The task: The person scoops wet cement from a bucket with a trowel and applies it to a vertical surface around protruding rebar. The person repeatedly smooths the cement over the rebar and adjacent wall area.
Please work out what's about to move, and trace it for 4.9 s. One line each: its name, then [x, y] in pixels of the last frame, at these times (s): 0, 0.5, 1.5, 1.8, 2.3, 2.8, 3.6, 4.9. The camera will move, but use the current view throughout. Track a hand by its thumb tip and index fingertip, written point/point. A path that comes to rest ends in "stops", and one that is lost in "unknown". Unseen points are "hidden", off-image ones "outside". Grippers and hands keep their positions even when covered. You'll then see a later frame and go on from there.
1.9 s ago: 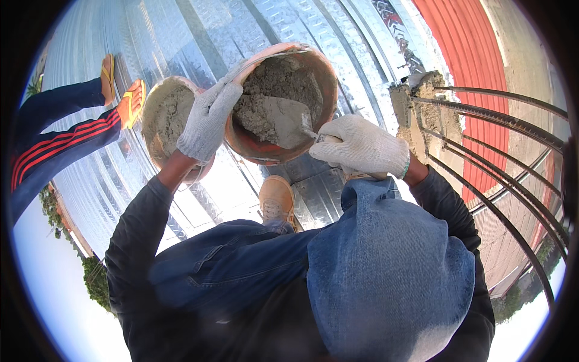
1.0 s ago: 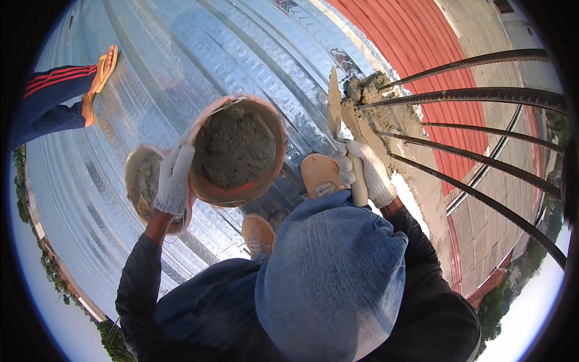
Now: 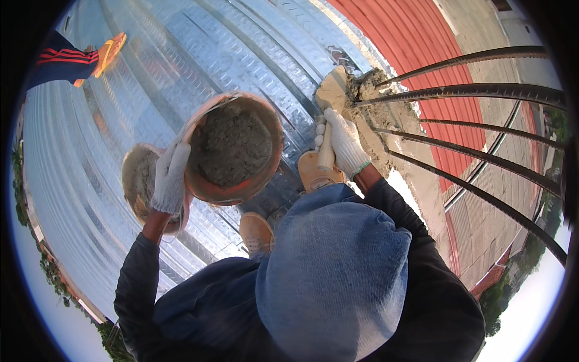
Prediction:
trowel with wooden handle: [333, 98] [295, 103] [256, 148] [335, 91] [357, 85] [329, 76] [339, 100] [344, 101]
left hand: [183, 147]/[192, 135] [188, 149]/[193, 134] [180, 137]/[191, 127] [174, 132]/[186, 124] stops
right hand: [326, 109]/[319, 121] [317, 150]/[324, 151] [297, 180]/[302, 177] [344, 133]/[336, 145] [354, 111]/[341, 117] [325, 90]/[314, 98] [347, 119]/[339, 134] [358, 122]/[349, 134]

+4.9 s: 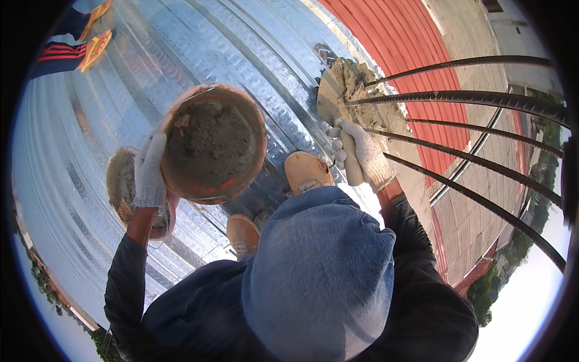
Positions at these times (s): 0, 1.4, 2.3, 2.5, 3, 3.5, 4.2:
trowel with wooden handle: [331, 101] [358, 161] [368, 127] [370, 124] [364, 127] stops
left hand: [159, 135]/[170, 127] [156, 137]/[167, 129] [152, 141]/[164, 136] [152, 139]/[161, 134] [153, 136]/[164, 133] [155, 136]/[166, 133] [151, 138]/[160, 134]
right hand: [345, 122]/[336, 135] [361, 200]/[360, 210] [389, 153]/[392, 139] [390, 153]/[393, 139] [401, 161]/[404, 151] [402, 162]/[405, 154] [399, 160]/[402, 157]

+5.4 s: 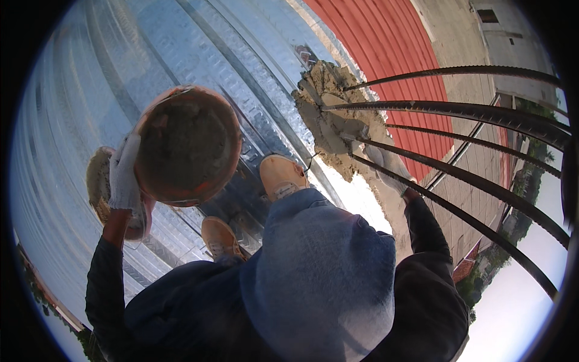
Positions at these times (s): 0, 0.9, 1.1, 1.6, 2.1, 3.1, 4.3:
trowel with wooden handle: [342, 132] [348, 118] [349, 118] [383, 175] [316, 146] [236, 133] [290, 102]
left hand: [131, 140]/[142, 135] [132, 139]/[142, 136] [133, 140]/[143, 136] [133, 139]/[143, 133] [131, 145]/[137, 136] [163, 146]/[164, 128] [143, 137]/[152, 126]
right hand: [380, 162]/[381, 168] [370, 155]/[371, 162] [371, 154]/[374, 159] [378, 214]/[386, 214] [330, 188]/[335, 193] [266, 158]/[284, 150] [302, 154]/[311, 142]

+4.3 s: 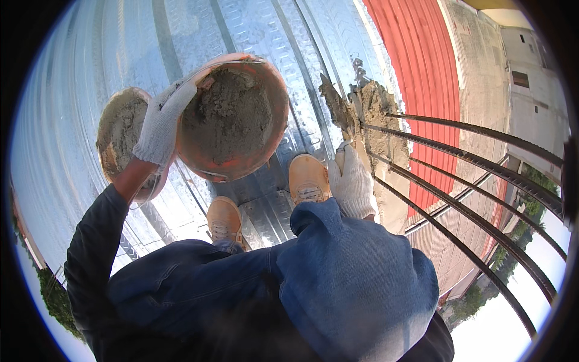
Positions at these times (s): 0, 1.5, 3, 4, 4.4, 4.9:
orange bucket of cement: [232, 118] [234, 121] [222, 95] [238, 117] stops
trowel with wooden handle: [339, 110] [350, 78] [333, 26] [345, 84] [343, 116] [348, 130]
left hand: [188, 91]/[198, 83] [193, 94]/[205, 89] [190, 63]/[204, 61] [212, 87]/[219, 78] [196, 86]/[204, 80] [196, 83]/[205, 77]
right hand: [336, 162]/[345, 154] [333, 128]/[347, 121] [328, 64]/[342, 60] [335, 134]/[345, 131] [333, 153]/[341, 157] [349, 182]/[353, 185]

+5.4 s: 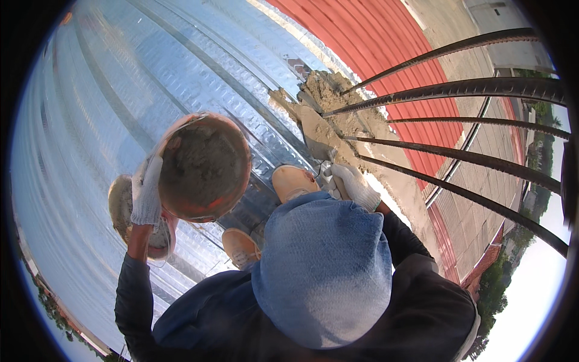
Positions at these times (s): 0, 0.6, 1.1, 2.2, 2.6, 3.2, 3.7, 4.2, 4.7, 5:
trowel with wooden handle: [317, 136] [286, 155] [233, 174] [308, 159] [363, 195] [402, 145] [375, 99] stops
left hand: [156, 161]/[163, 153] [167, 172]/[161, 160] [177, 171]/[170, 158] [151, 165]/[153, 159] [148, 168]/[147, 161] [151, 175]/[151, 167] stops
right hand: [334, 166]/[327, 178] [318, 191]/[328, 185] [264, 183]/[278, 177] [339, 196]/[338, 208] [379, 227]/[375, 236] [408, 175]/[407, 183] [387, 142]/[390, 130] [389, 135]/[392, 130] stops

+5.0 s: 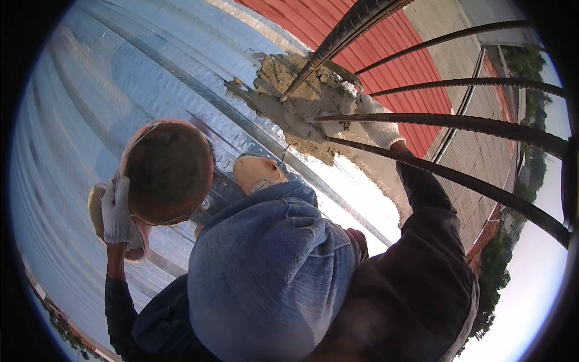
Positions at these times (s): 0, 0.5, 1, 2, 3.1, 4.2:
trowel with wooden handle: [342, 74] [339, 79] [348, 81] [346, 111] [327, 105] [357, 85]
right hand: [356, 112]/[361, 104] [355, 112]/[357, 106] [365, 124]/[366, 114] [380, 127]/[376, 120] [356, 119]/[359, 117] [364, 124]/[370, 124]

